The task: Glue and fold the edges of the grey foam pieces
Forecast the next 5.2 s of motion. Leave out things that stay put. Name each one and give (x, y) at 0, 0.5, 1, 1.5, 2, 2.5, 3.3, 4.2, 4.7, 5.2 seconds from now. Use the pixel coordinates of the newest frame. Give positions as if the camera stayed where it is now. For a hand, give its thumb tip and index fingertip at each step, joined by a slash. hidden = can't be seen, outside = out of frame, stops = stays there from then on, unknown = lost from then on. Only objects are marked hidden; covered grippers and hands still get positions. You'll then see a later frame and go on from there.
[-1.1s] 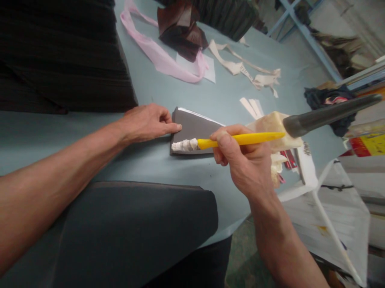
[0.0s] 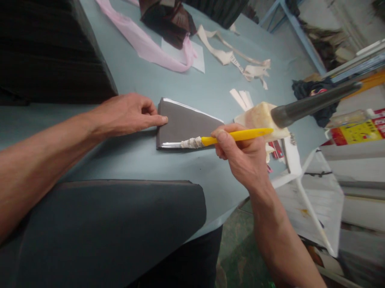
yellow-handled glue brush: (221, 139) (246, 138) (261, 136) (265, 139) (227, 140) (249, 145) (213, 144) (247, 141) (254, 143) (195, 88)
right hand: (214, 128)/(212, 140) (236, 129)/(232, 138) (249, 130)/(247, 138) (249, 129)/(246, 139) (211, 129)/(210, 141) (230, 137)/(227, 145) (191, 138)/(193, 147) (234, 126)/(227, 136) (249, 133)/(236, 138) (178, 72)/(183, 92)

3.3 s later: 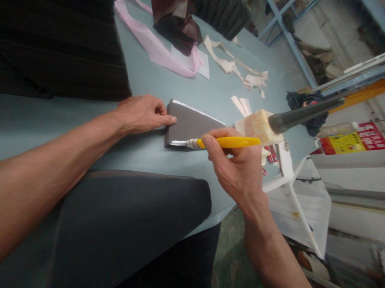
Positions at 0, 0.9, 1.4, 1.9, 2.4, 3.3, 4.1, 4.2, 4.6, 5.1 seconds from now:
yellow-handled glue brush: (221, 142) (251, 140) (256, 144) (206, 93) (199, 89) (196, 86) (277, 157) (279, 165) (283, 188) (275, 197)
right hand: (202, 136)/(203, 145) (242, 127)/(233, 137) (253, 134)/(240, 139) (194, 79)/(194, 96) (185, 77)/(188, 93) (182, 68)/(185, 91) (281, 148)/(261, 149) (283, 156)/(263, 157) (286, 183)/(266, 181) (276, 191)/(262, 190)

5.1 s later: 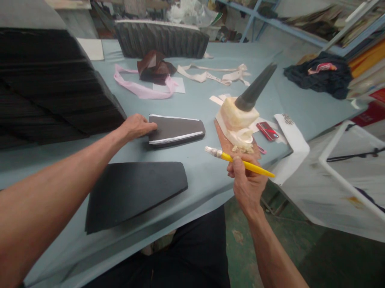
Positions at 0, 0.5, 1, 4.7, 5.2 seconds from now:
yellow-handled glue brush: (239, 162) (240, 161) (235, 157) (184, 205) (169, 211)
grey tapered foam piece: (176, 130) (172, 128) (174, 129) (24, 242) (40, 244)
left hand: (157, 130)/(150, 132) (151, 124)/(146, 125) (151, 125)/(148, 129) unknown
right hand: (235, 156)/(230, 161) (236, 157)/(232, 160) (231, 153)/(227, 156) (123, 210)/(153, 196) (99, 212)/(148, 203)

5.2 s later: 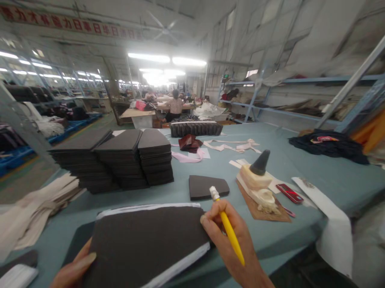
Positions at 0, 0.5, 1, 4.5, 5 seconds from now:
yellow-handled glue brush: (226, 222) (226, 208) (225, 209) (242, 194) (242, 203)
grey tapered foam piece: (150, 244) (166, 225) (176, 212) (165, 200) (166, 211)
right hand: (201, 214)/(212, 222) (208, 208)/(218, 210) (207, 206)/(217, 208) (220, 197)/(231, 188) (221, 199)/(235, 195)

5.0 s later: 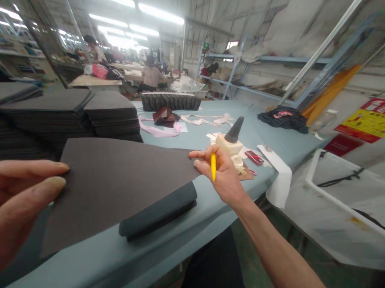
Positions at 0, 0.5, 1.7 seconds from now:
yellow-handled glue brush: (214, 163) (215, 167) (205, 180)
grey tapered foam piece: (123, 182) (151, 176) (164, 193)
right hand: (192, 162)/(207, 157) (192, 171)/(206, 164) (188, 185)/(203, 176)

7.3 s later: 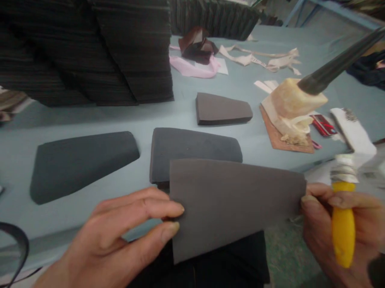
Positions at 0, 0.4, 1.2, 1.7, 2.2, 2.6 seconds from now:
yellow-handled glue brush: hidden (278, 143) (272, 143) (270, 144) stops
grey tapered foam piece: (235, 204) (198, 148) (202, 147) (201, 147) (200, 146) (197, 145)
left hand: (172, 215)/(184, 214) (161, 151)/(153, 146) (163, 156)/(158, 151) (164, 157)/(158, 151) (167, 157)/(159, 150) (167, 154)/(159, 146)

